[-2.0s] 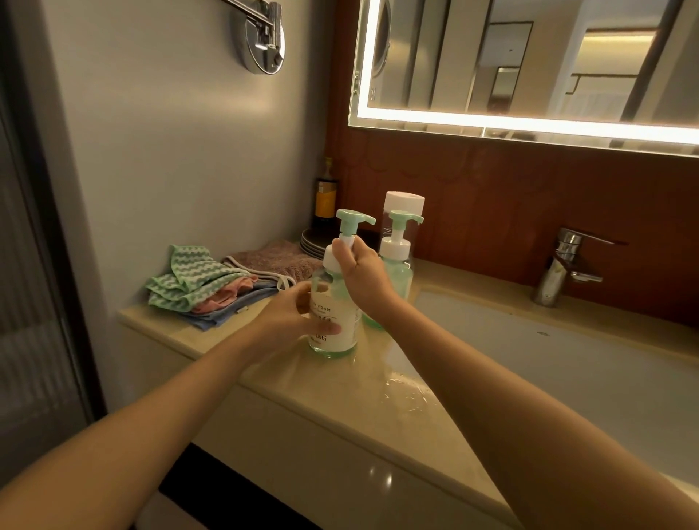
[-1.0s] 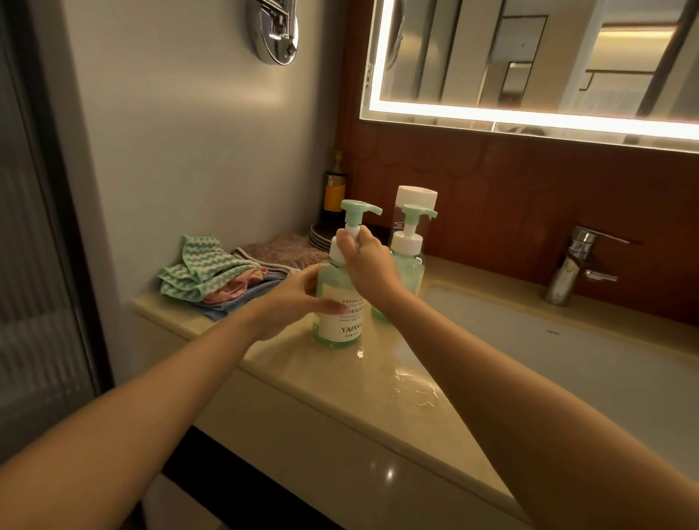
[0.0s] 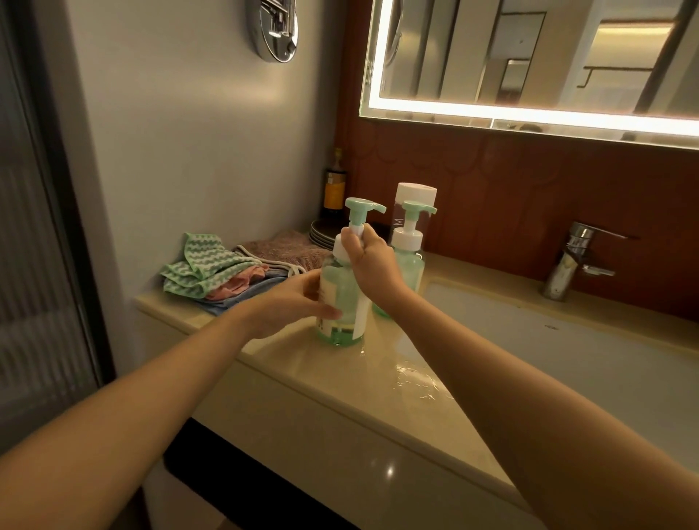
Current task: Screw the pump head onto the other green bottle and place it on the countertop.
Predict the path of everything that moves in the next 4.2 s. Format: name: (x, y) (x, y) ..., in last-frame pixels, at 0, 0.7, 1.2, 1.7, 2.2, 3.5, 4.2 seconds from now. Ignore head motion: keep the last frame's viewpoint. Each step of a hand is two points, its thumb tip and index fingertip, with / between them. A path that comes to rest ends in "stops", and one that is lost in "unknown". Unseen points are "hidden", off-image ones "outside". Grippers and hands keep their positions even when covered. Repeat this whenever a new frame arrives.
tall clear bottle: hidden hidden (383, 268) (376, 308) (374, 307) (472, 325) outside
left hand: (342, 314)/(345, 279) (366, 309)/(344, 269) (358, 309)/(349, 274) (355, 319)/(356, 277) (368, 312)/(340, 272) (444, 296)/(425, 281) outside
right hand: (343, 225)/(344, 236) (348, 227)/(345, 238) (349, 226)/(348, 237) (350, 225)/(350, 238) (348, 224)/(352, 240) (492, 280)/(487, 273) outside

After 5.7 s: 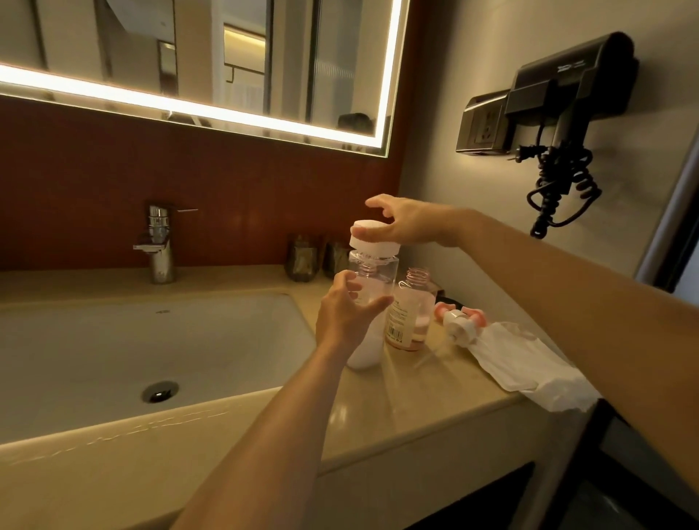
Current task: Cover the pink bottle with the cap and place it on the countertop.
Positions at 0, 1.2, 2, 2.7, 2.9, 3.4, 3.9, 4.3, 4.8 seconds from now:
right hand: (352, 234)/(362, 206) (368, 250)/(349, 220) (380, 251)/(349, 223) (366, 240)/(351, 217) (363, 240)/(351, 218) (351, 230)/(361, 211) (349, 221)/(357, 202) (345, 227)/(355, 206) (360, 247)/(355, 215)

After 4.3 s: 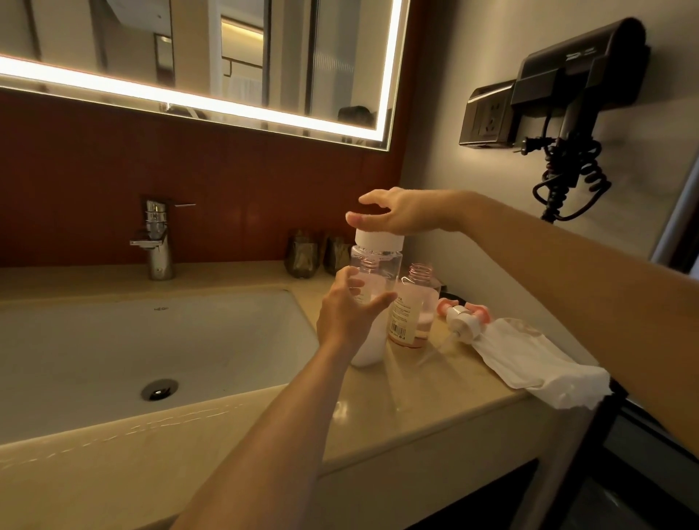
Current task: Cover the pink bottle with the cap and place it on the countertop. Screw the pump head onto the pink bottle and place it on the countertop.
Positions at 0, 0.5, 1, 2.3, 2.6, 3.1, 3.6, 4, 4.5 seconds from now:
tall clear bottle: (372, 303) (372, 303) (372, 303) (371, 302) (368, 293) (370, 286) stops
pink soap bottle: (413, 309) (413, 309) (413, 309) (413, 309) (413, 309) (413, 309) (418, 300) (423, 313) (417, 333)
pink and white pump head: (470, 322) (470, 322) (470, 322) (470, 322) (468, 326) (453, 317) (488, 297) (529, 255) (522, 235)
left hand: (395, 289)/(356, 266) (395, 289)/(356, 266) (395, 288)/(354, 265) (394, 287)/(360, 265) (388, 278)/(357, 256) (414, 320)/(387, 291) (444, 294)/(396, 258) (449, 308)/(408, 280) (444, 327)/(404, 286)
right hand: (347, 221)/(357, 200) (362, 242)/(357, 209) (368, 249)/(357, 215) (396, 192)/(411, 228) (451, 287)/(468, 301) (446, 316)/(451, 312) (477, 288)/(482, 285) (517, 247)/(526, 241) (503, 233)/(513, 221)

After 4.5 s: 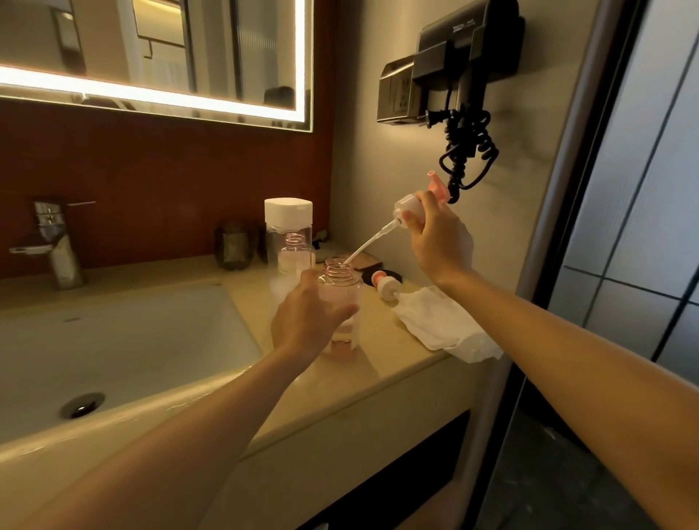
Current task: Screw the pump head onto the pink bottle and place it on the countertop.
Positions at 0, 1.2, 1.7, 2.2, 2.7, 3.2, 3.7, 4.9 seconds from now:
tall clear bottle: (288, 270) (288, 270) (288, 270) (288, 270) (288, 270) (288, 270) (288, 270) (264, 251)
white bottle cap: (288, 213) (288, 213) (288, 213) (288, 213) (288, 213) (288, 213) (288, 213) (260, 200)
pink soap bottle: (340, 310) (331, 317) (329, 318) (326, 317) (325, 315) (323, 314) (328, 307) (354, 281)
pink and white pump head: (416, 204) (323, 251) (323, 249) (318, 249) (318, 250) (314, 250) (329, 244) (353, 237)
left hand: (359, 301)/(321, 266) (352, 298)/(313, 268) (352, 298)/(311, 266) (348, 297)/(309, 266) (347, 295)/(307, 266) (345, 294)/(306, 264) (332, 301)/(294, 264) (268, 267)/(239, 243)
right hand: (407, 205)/(418, 193) (328, 250)/(327, 244) (325, 257)/(332, 242) (327, 253)/(330, 245) (335, 256)/(335, 248) (333, 255)/(335, 246) (314, 260)/(334, 242) (308, 231)/(323, 225)

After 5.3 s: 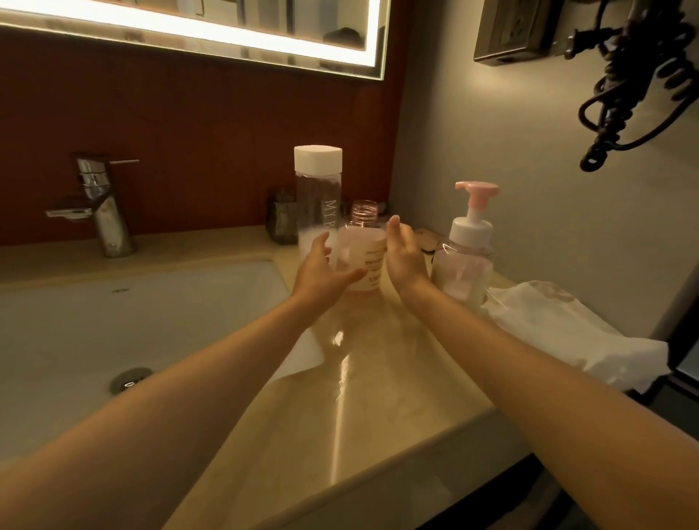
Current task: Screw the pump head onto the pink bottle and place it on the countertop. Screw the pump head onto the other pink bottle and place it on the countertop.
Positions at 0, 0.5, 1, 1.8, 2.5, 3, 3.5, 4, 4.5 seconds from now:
pink soap bottle: (362, 251) (374, 285) (396, 305) (405, 295) (403, 295) (404, 295) (405, 298) (405, 295) (401, 300)
pink and white pump head: hidden hidden hidden (464, 270) (449, 275) (448, 232) (475, 120) (446, 159) (412, 224)
left hand: (365, 267)/(328, 230) (392, 296)/(354, 259) (408, 321)/(376, 273) (424, 316)/(383, 272) (422, 319)/(378, 277) stops
right hand: (396, 216)/(384, 223) (445, 247)/(416, 257) (484, 244)/(457, 249) (452, 275)/(470, 262) (434, 283)/(451, 253) (431, 240)/(451, 228) (454, 121)/(488, 113) (421, 178)/(459, 159) (394, 245)/(422, 222)

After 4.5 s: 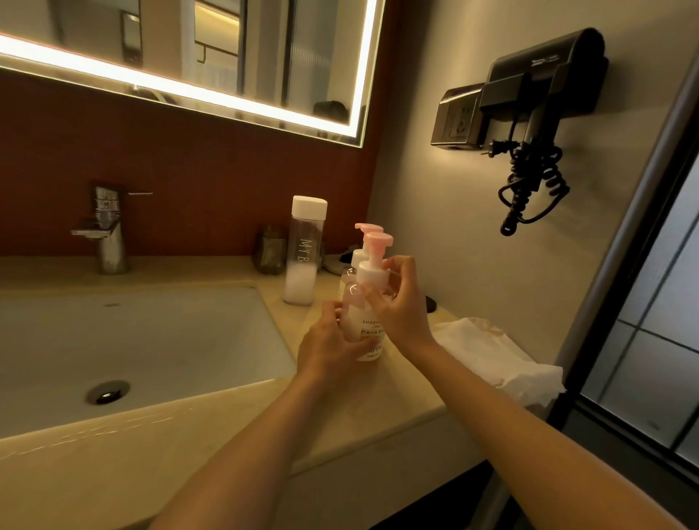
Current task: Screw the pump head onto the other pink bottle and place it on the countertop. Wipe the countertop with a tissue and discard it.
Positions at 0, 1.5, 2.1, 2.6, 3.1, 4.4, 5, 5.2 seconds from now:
pink soap bottle: (364, 322) (369, 327) (368, 326) (366, 325) (365, 324) (375, 314) (387, 300) (387, 300)
pink and white pump head: (375, 263) (382, 263) (384, 263) (382, 262) (380, 263) (393, 257) stops
white tissue: (498, 358) (498, 358) (498, 358) (498, 358) (498, 358) (496, 349) (438, 329) (436, 360)
left hand: (382, 337)/(349, 306) (386, 343)/(354, 308) (387, 342)/(354, 309) (386, 342)/(353, 307) (384, 341)/(353, 307) (384, 329)/(358, 299) (403, 310)/(380, 289) (400, 314)/(393, 313)
right hand: (360, 278)/(382, 262) (383, 265)/(387, 262) (376, 266)/(394, 265) (364, 269)/(381, 262) (376, 275)/(388, 257) (439, 341)/(454, 340) (440, 308)/(437, 321) (407, 297)/(401, 305)

